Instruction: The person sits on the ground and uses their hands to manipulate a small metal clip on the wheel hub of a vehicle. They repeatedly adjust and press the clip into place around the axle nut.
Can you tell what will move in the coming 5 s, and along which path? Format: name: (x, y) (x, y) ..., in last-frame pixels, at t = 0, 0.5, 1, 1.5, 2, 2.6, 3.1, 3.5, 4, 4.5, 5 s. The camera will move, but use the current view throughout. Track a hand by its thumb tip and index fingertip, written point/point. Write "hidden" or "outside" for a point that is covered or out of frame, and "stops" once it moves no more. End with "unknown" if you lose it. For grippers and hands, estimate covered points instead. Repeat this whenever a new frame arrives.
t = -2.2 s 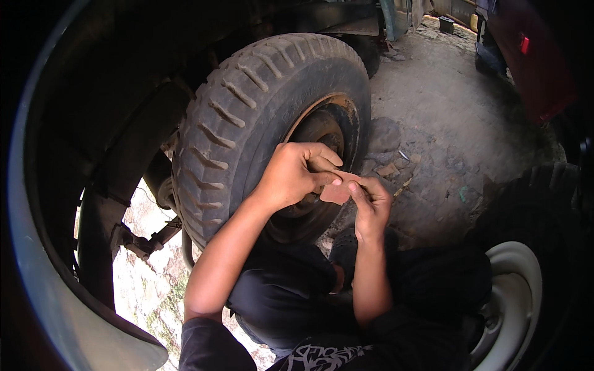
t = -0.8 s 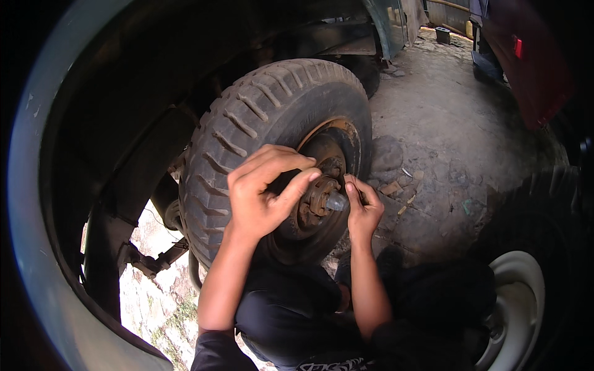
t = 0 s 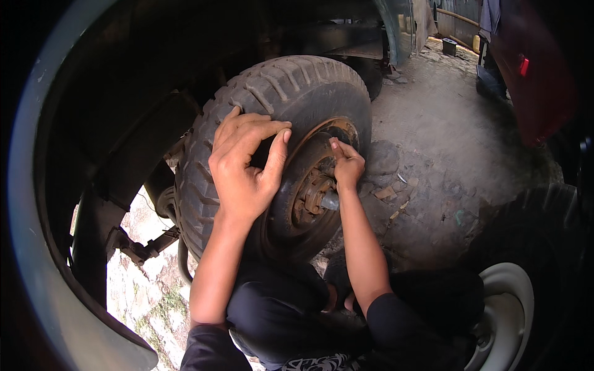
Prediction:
small reddish-brown piece of sandpaper: (333, 142) (343, 138) (344, 128) (334, 131) (316, 136) (309, 142) (308, 143) (316, 136) (308, 142) (315, 134) (297, 146)
left hand: (286, 135)/(285, 128) (287, 135)/(285, 131) (296, 139)/(291, 137) (292, 140)/(291, 138) (247, 137)/(215, 112) unknown
right hand: (330, 144)/(331, 141) (341, 134)/(340, 135) (343, 124)/(345, 123) (336, 132)/(337, 130) (316, 136)/(316, 133) (309, 141)/(310, 137) (306, 141)/(307, 139) (311, 138)/(310, 135) (307, 140)/(309, 137) (309, 134)/(310, 132) (298, 143)/(299, 139)

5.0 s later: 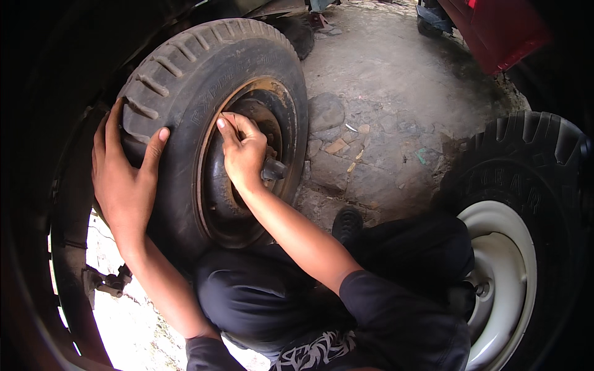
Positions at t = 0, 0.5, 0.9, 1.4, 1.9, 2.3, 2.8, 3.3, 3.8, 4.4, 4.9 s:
small reddish-brown piece of sandpaper: (224, 120) hidden hidden hidden (226, 141) (221, 155) (220, 153) (220, 156) (214, 170) (220, 147) hidden
left hand: (161, 129)/(118, 100) (169, 127)/(121, 102) (200, 69)/(154, 57) (196, 76)/(151, 58) (193, 77)/(144, 60) (202, 72)/(154, 53) (121, 78)/(163, 74) unknown
right hand: (224, 116)/(226, 112) (233, 105)/(234, 102) (243, 104)/(240, 102) (236, 111)/(233, 108) (216, 146)/(217, 141) (213, 156)/(214, 152) (210, 157)/(211, 153) (213, 156)/(212, 152) (219, 163)/(218, 158) (217, 149)/(214, 146) (230, 113)/(226, 110)

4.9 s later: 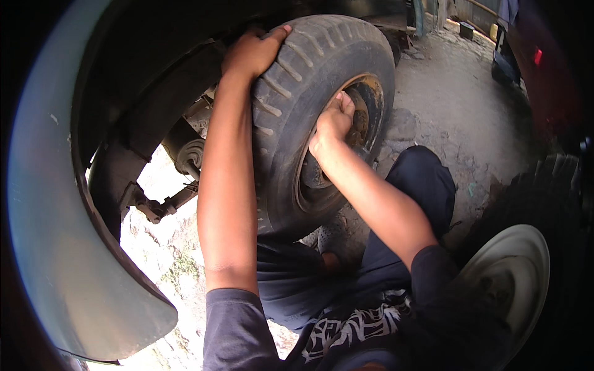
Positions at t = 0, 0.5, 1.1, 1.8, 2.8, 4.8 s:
small reddish-brown piece of sandpaper: hidden hidden hidden hidden (304, 154) (293, 150)
left hand: (286, 28)/(256, 33) (278, 25)/(249, 30) (281, 24)/(259, 33) (283, 36)/(250, 39) (271, 39)/(249, 42) (254, 32)/(236, 40)
right hand: (337, 94)/(331, 91) (338, 91)/(335, 92) (341, 85)/(337, 84) (340, 95)/(335, 97) (301, 150)/(301, 150) (289, 150)/(290, 149)

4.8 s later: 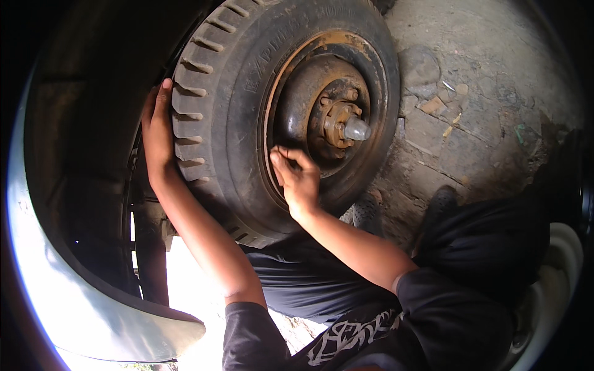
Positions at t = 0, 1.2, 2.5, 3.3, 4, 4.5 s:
small reddish-brown piece of sandpaper: (278, 152) (302, 170) (316, 99) (324, 131) (304, 104) (306, 104)
left hand: (164, 77)/(168, 81) (182, 81)/(180, 78) (226, 150)/(171, 142) stops
right hand: (272, 155)/(274, 152) (297, 160)/(301, 157) (313, 107)/(317, 100) (316, 131)/(321, 128) (304, 108)/(312, 107) (304, 108)/(312, 106)

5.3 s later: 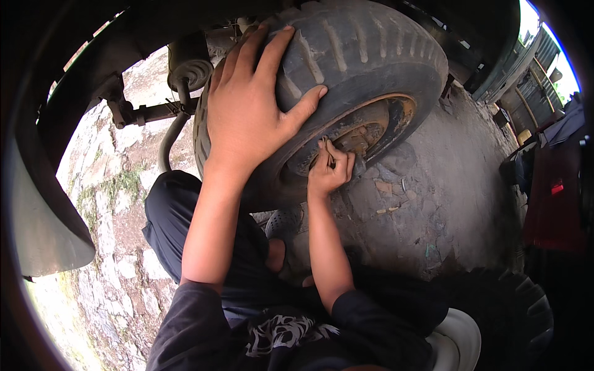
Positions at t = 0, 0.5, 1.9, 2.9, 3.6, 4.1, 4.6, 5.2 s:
small reddish-brown piece of sandpaper: (324, 142) (314, 160) (395, 32) (327, 187) (334, 171) (334, 174) (334, 169) (329, 155)
left hand: (316, 90)/(288, 30) (313, 90)/(286, 30) (311, 102)/(331, 102) (322, 181)/(324, 172) (327, 184)/(329, 177) (327, 176)/(331, 173) (327, 169)/(327, 168) (320, 157)/(327, 163)
right hand: (321, 140)/(327, 142) (310, 157)/(315, 163) (420, 27)/(410, 22) (330, 185)/(334, 172) (335, 171)/(336, 167) (331, 174)/(334, 158) (335, 161)/(331, 154) (335, 165)/(335, 148)

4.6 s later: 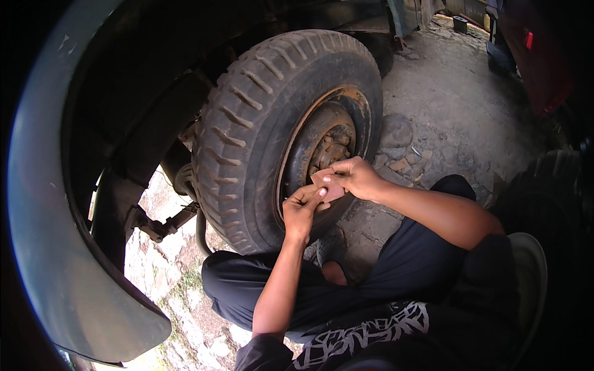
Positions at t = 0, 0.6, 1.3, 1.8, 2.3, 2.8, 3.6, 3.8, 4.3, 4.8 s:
small reddish-brown piece of sandpaper: (328, 185) (318, 176) (330, 154) (329, 162) (328, 158) (325, 160) (324, 163) (324, 176) (326, 186) (338, 165)
left hand: (321, 188)/(323, 187) (312, 182)/(324, 182) (324, 181)/(325, 188) (321, 179)/(323, 188) (323, 178)/(324, 184) (327, 186)/(330, 194) (327, 186)/(329, 194) (325, 186)/(330, 195) (324, 185)/(331, 186) (320, 177)/(328, 170)
right hand: (323, 178)/(319, 174) (327, 180)/(320, 167) (336, 150)/(329, 145) (339, 160)/(327, 157) (337, 159)/(329, 154) (335, 169)/(326, 166) (333, 173)/(329, 172) (330, 187)/(330, 183) (331, 193)/(326, 184) (331, 174)/(339, 164)

